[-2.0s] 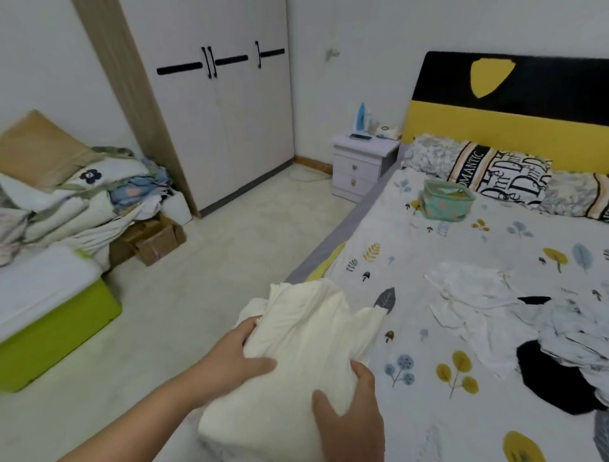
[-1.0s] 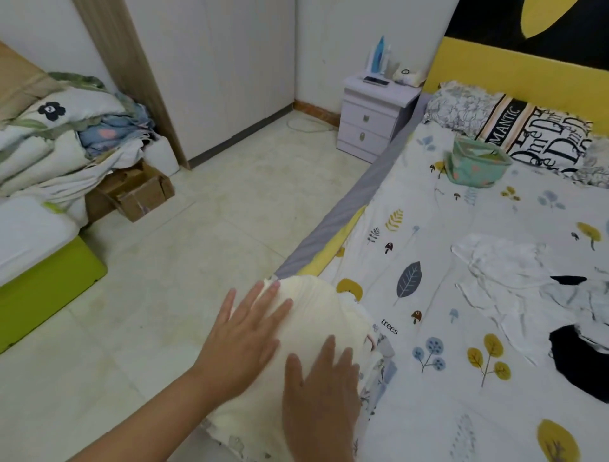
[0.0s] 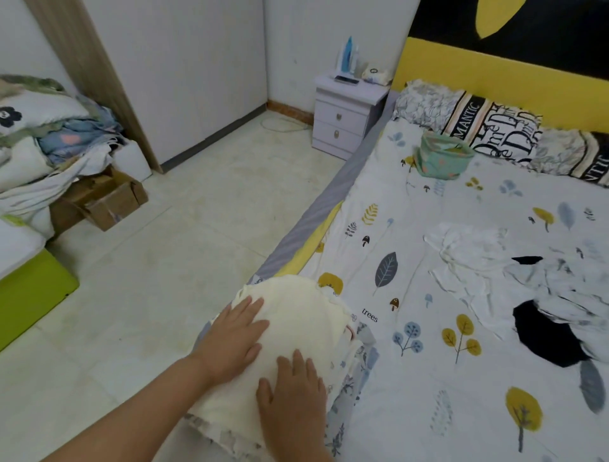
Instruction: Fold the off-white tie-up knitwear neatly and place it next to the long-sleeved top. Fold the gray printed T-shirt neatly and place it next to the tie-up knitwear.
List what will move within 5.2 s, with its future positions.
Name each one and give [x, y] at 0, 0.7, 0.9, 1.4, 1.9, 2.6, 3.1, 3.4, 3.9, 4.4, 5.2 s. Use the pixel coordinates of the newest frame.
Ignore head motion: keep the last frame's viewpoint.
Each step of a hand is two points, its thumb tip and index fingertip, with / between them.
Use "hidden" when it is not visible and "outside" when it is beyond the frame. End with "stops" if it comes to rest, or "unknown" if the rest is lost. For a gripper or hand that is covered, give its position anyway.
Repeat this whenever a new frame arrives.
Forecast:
gray printed T-shirt: [571, 295] [571, 295] [571, 295] [571, 295] [571, 295] [560, 315] outside outside outside outside outside
left hand: [256, 345]/[259, 334] [467, 385]/[455, 364] [557, 413]/[536, 384] [572, 391]/[561, 375] [533, 326]/[540, 309] [575, 345]/[562, 310] outside outside unknown
right hand: [256, 391]/[262, 400] [514, 446]/[497, 422] outside/[605, 450] outside [565, 334]/[570, 314] [573, 333]/[578, 341] outside outside unknown

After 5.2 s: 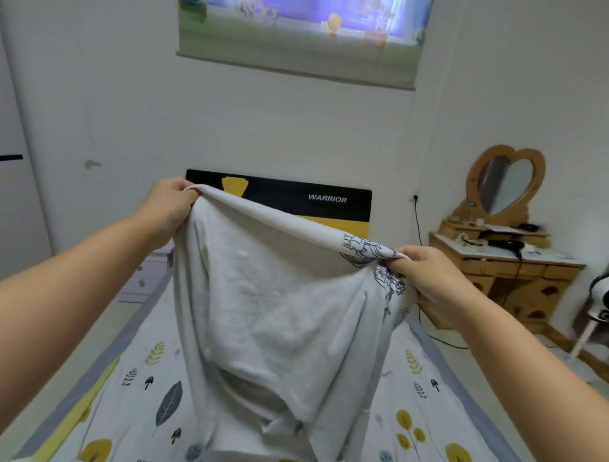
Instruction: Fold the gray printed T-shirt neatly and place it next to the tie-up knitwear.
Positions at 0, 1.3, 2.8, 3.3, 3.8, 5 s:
gray printed T-shirt: [285, 333] [312, 330] [287, 329] [295, 358] [273, 342] [291, 395]
left hand: [196, 192]/[205, 197] [232, 202]/[245, 213] [293, 244]/[302, 234] [321, 279]/[319, 224] [310, 234]/[305, 238] [204, 283]/[198, 294]
right hand: [386, 264]/[376, 265] [401, 230]/[392, 233] [307, 270]/[308, 271] [301, 252]/[304, 248] [297, 375]/[295, 366] [411, 297]/[406, 311]

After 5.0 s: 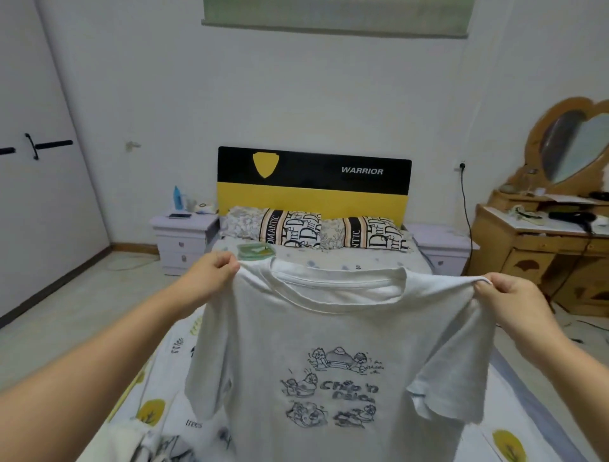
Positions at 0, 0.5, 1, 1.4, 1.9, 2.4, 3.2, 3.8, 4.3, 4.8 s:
gray printed T-shirt: [333, 381] [353, 400] [353, 395] [330, 456] [320, 453] outside outside [316, 445] outside outside
left hand: [238, 262]/[232, 275] [249, 258]/[237, 263] [260, 230]/[251, 243] [274, 375]/[270, 382] [281, 365]/[282, 369] [264, 391]/[264, 394] [232, 409]/[218, 415] [254, 402]/[242, 406] [268, 453]/[258, 440] outside
right hand: [473, 281]/[466, 297] [513, 279]/[509, 303] [489, 230]/[487, 248] [402, 388]/[404, 402] [378, 376]/[375, 383] [373, 390]/[376, 400] [410, 426]/[421, 417] [330, 437]/[333, 420] [301, 430]/[305, 418] outside

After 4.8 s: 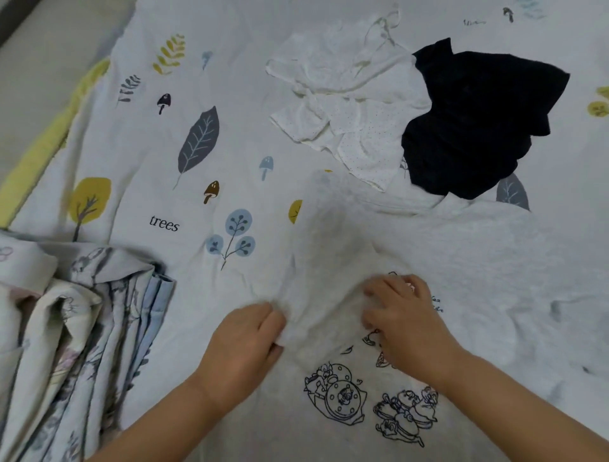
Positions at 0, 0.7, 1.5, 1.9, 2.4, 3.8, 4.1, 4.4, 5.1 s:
gray printed T-shirt: [381, 338] [369, 337] [363, 331] [369, 340] [369, 340] [364, 341] [356, 338] [347, 340] [343, 343]
left hand: [270, 358]/[272, 334] [198, 310]/[199, 302] [212, 289]/[211, 282] [269, 305]/[260, 272] [344, 299]/[345, 301] [445, 266]/[442, 265] [412, 239]/[413, 233] [480, 235]/[467, 229] [507, 220]/[492, 178]
right hand: [395, 348]/[375, 334] [291, 191]/[300, 182] [293, 177]/[291, 178] [268, 260]/[273, 230] [405, 274]/[395, 266] [476, 315]/[492, 291] [470, 355]/[485, 381] [475, 310]/[499, 311] [563, 327]/[563, 330]

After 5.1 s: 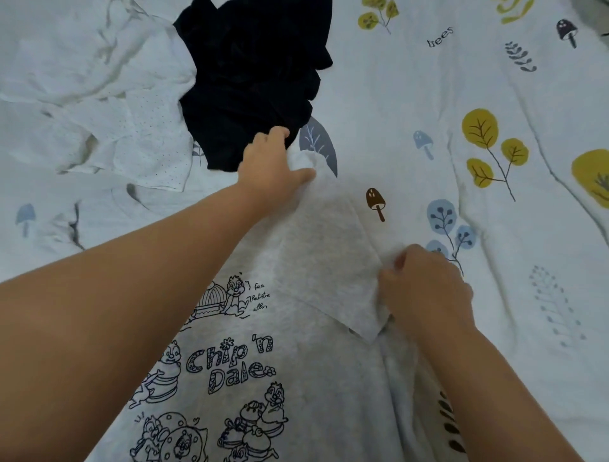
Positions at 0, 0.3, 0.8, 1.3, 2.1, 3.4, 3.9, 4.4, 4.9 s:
gray printed T-shirt: [224, 367] [220, 368] [249, 343] [249, 343] [247, 369] [271, 355] [257, 346] [236, 332] [251, 291]
left hand: [312, 169]/[284, 130] [290, 194]/[278, 187] [258, 236]/[242, 190] [196, 397]/[193, 339] outside outside unknown
right hand: [388, 259]/[394, 261] [335, 225]/[340, 228] [315, 241]/[321, 204] [367, 377]/[373, 322] outside unknown

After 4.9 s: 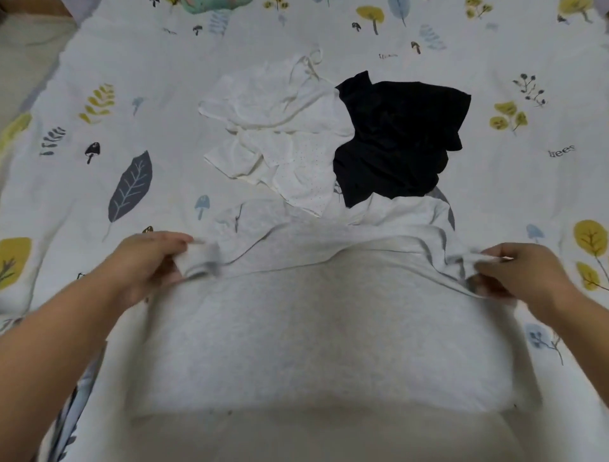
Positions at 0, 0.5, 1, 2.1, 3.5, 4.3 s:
gray printed T-shirt: [333, 314] [337, 301] [336, 328] [240, 427] [235, 386] [227, 335]
left hand: [188, 247]/[191, 239] [190, 270]/[165, 251] [156, 346]/[141, 350] [215, 375]/[236, 363] outside/[108, 423] [101, 332]/[129, 304]
right hand: [478, 268]/[475, 266] [482, 275]/[513, 263] [504, 367]/[525, 393] [316, 422]/[308, 404] outside/[279, 440] [336, 323]/[320, 339]

